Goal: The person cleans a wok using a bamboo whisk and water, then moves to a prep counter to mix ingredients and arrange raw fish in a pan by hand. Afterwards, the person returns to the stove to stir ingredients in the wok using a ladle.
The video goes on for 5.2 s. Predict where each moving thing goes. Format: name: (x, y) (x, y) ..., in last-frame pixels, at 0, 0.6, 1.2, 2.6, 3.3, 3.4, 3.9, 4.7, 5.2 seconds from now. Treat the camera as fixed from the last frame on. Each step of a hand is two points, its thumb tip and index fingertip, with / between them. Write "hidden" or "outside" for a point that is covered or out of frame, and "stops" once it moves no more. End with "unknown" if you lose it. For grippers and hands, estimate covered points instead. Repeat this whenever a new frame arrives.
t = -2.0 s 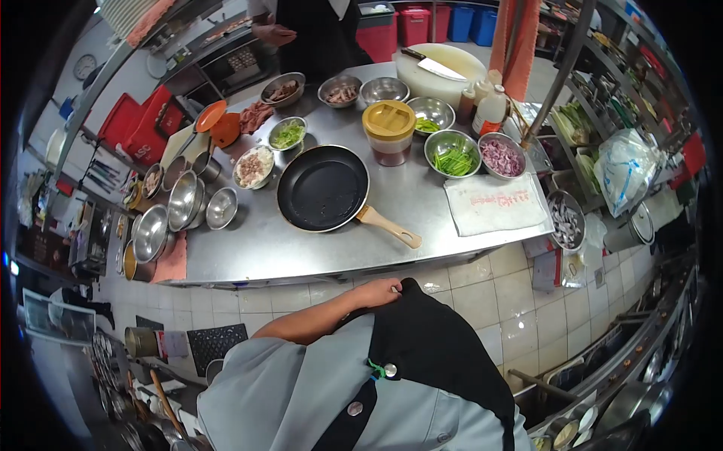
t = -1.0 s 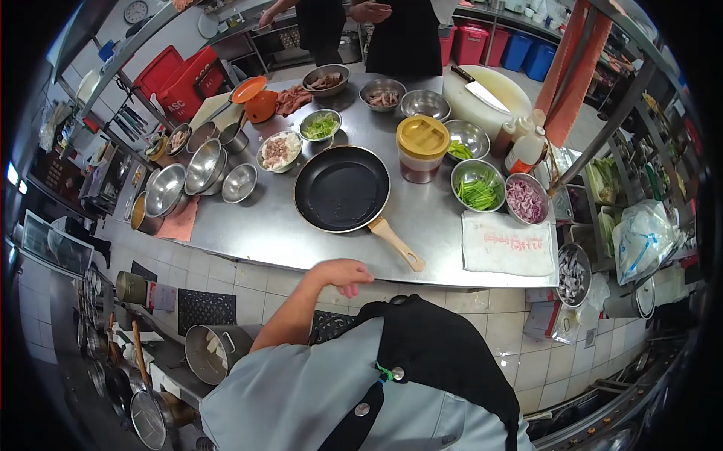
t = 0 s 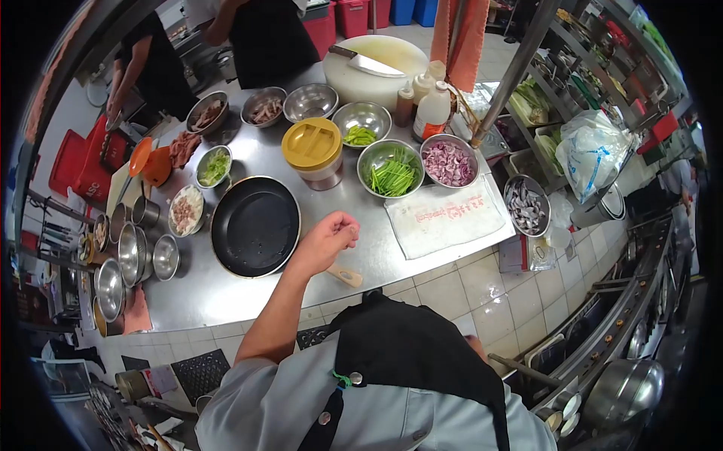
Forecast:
steel mixing bowl with green chili pieces: (361, 125) (354, 120) (373, 107) (376, 236) (376, 236) (376, 236) (376, 236) (406, 245) (517, 235)
handful of sliced red onion: hidden hidden hidden (440, 156) (456, 141) (453, 141) (375, 236) (403, 243) (514, 234)
left hand: (355, 228)/(358, 229) (393, 130)/(382, 122) (386, 126)/(387, 127) (348, 268)/(343, 249) (344, 268)/(338, 253) (344, 268)/(339, 253) (347, 267)/(342, 249) (376, 236)/(360, 242) (490, 230)/(488, 235)
right hand: (459, 341)/(460, 340) (454, 325)/(455, 324) (455, 324)/(457, 324) (433, 172)/(443, 148) (451, 143)/(452, 139) (446, 141)/(445, 137) (376, 224)/(375, 213) (432, 247)/(441, 250) (544, 235)/(541, 234)

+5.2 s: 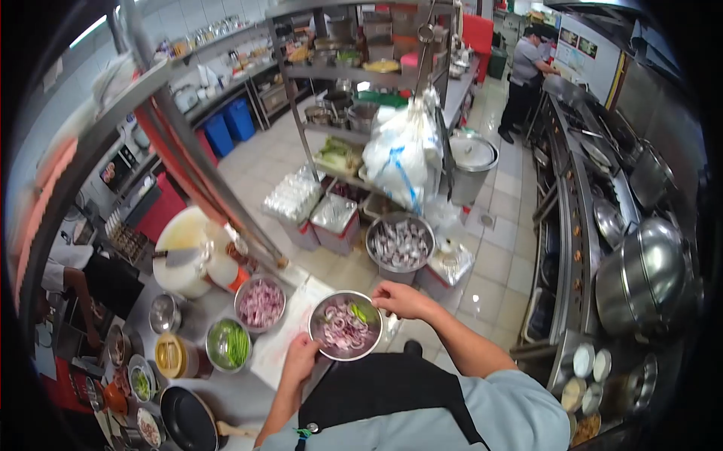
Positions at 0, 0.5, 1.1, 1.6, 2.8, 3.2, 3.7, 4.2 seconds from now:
steel mixing bowl with green chili pieces: (346, 326) (375, 259) (347, 226) (344, 223) (353, 213) (352, 212) (346, 198) (364, 246)
handful of sliced red onion: (343, 327) (374, 263) (345, 229) (342, 225) (350, 216) (350, 215) (345, 202) (367, 253)
handful of chopped yellow garlic: hidden hidden hidden hidden hidden (382, 53) (343, 88) (352, 231)
left hand: (320, 340)/(321, 345) (359, 279)/(361, 280) (334, 243)/(334, 249) (332, 239)/(332, 245) (341, 229)/(341, 235) (341, 228)/(341, 233) (337, 217)/(340, 219) (358, 267)/(359, 265)
right hand: (373, 304)/(376, 300) (396, 174)/(393, 166) (362, 68)/(373, 64) (355, 64)/(367, 68) (364, 62)/(371, 67) (383, 40)/(380, 48) (333, 72)/(332, 83) (342, 229)/(341, 231)

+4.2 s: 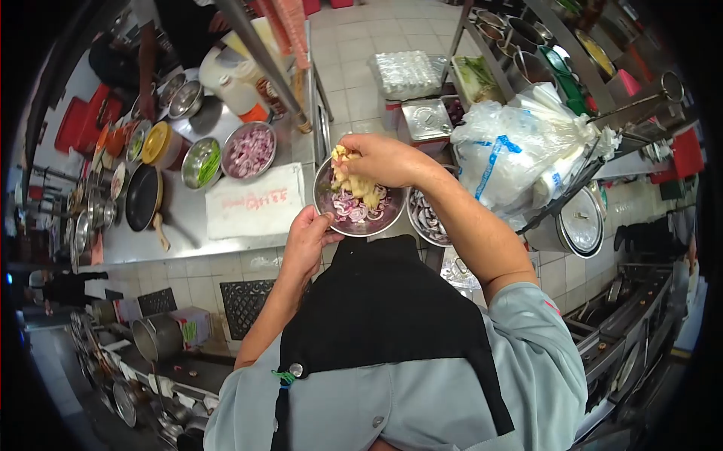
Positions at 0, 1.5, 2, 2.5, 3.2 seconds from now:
steel mixing bowl with green chili pieces: (359, 198) (354, 148) (374, 112) (375, 111) (360, 111)
handful of sliced red onion: (354, 207) (348, 127) (371, 88) (373, 88) (349, 86)
handful of chopped yellow garlic: (352, 177) (351, 150) (376, 108) (378, 107) (359, 107)
left hand: (329, 212)/(334, 211) (326, 156)/(325, 158) (354, 111)/(353, 114) (355, 111)/(355, 113) (333, 114)/(336, 117)
right hand: (340, 167)/(345, 164) outside outside outside outside

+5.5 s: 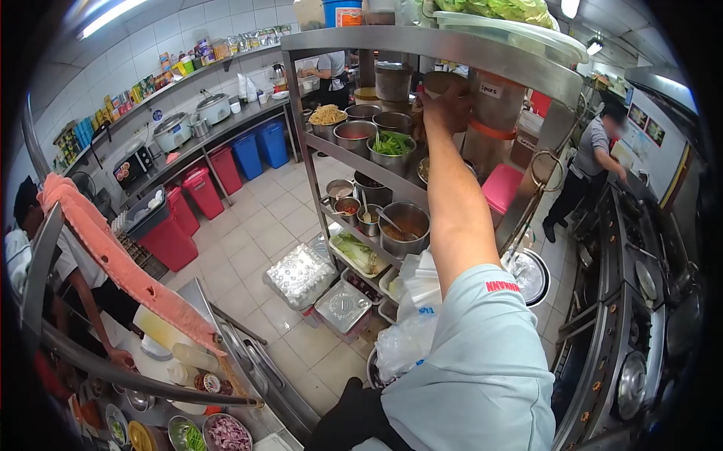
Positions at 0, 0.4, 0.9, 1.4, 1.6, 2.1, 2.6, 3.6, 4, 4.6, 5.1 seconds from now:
translucent plastic spice container: (444, 101) (417, 90) (257, 428) outside outside outside outside outside outside outside outside
yellow spice container lid: (445, 83) (427, 73) (230, 413) outside outside outside outside outside outside outside outside
left hand: outside/(207, 450) outside outside outside outside outside outside outside outside outside outside
right hand: (422, 93)/(458, 84) (403, 77)/(434, 75) outside/(225, 422) outside outside outside outside outside outside outside outside

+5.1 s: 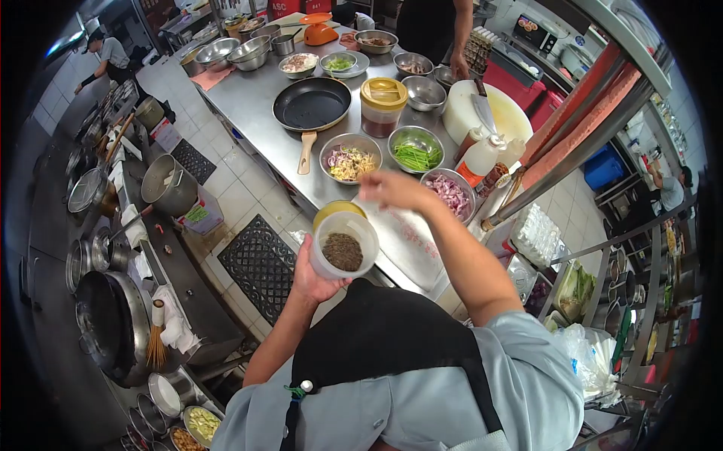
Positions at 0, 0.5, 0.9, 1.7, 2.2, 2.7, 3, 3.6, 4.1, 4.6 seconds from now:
black frying pan with wooden handle: (312, 105) (312, 105) (312, 105) (312, 105) (312, 105) (312, 105) (312, 105) (312, 105) (316, 110) (330, 106)
translucent plastic spice container: (343, 246) (414, 245) (524, 240) hidden hidden hidden hidden hidden hidden hidden
yellow spice container lid: (338, 209) (443, 233) (549, 242) hidden hidden hidden hidden hidden hidden hidden
left hand: (307, 234)/(343, 233) (385, 217)/(414, 226) (507, 235)/(505, 202) (519, 256)/(513, 239) (489, 272)/(488, 271) (314, 296)/(314, 304) (274, 303)/(278, 308) (289, 180)/(298, 185) (281, 163)/(290, 163) (233, 204)/(239, 208)
right hand: (364, 191)/(361, 184) (432, 277)/(443, 225) (537, 260)/(552, 236) unknown

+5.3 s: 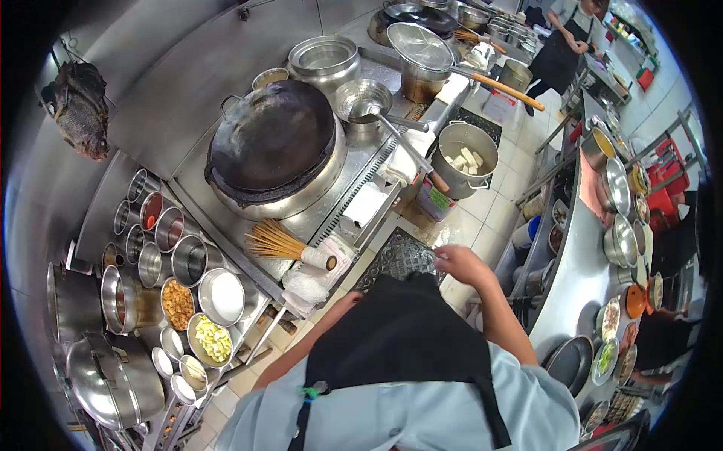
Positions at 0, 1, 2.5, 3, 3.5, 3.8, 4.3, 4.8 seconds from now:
black frying pan with wooden handle: (568, 368) (568, 368) (568, 368) (568, 368) (568, 368) (568, 368) (566, 371) (566, 425)
long-handled steel ladle: (390, 127) (129, 234) (381, 114) hidden hidden hidden hidden hidden
left hand: (367, 304)/(365, 300) (361, 335)/(365, 342) (378, 336)/(378, 342) (352, 378)/(352, 377) outside (506, 436)/(506, 431) (536, 389)/(525, 396) outside
right hand: (437, 263)/(436, 249) (222, 242)/(215, 240) (411, 163)/(413, 159) (351, 164)/(357, 156) (311, 399)/(308, 397) (305, 422)/(301, 421) (342, 448)/(341, 447) (309, 444)/(305, 440)

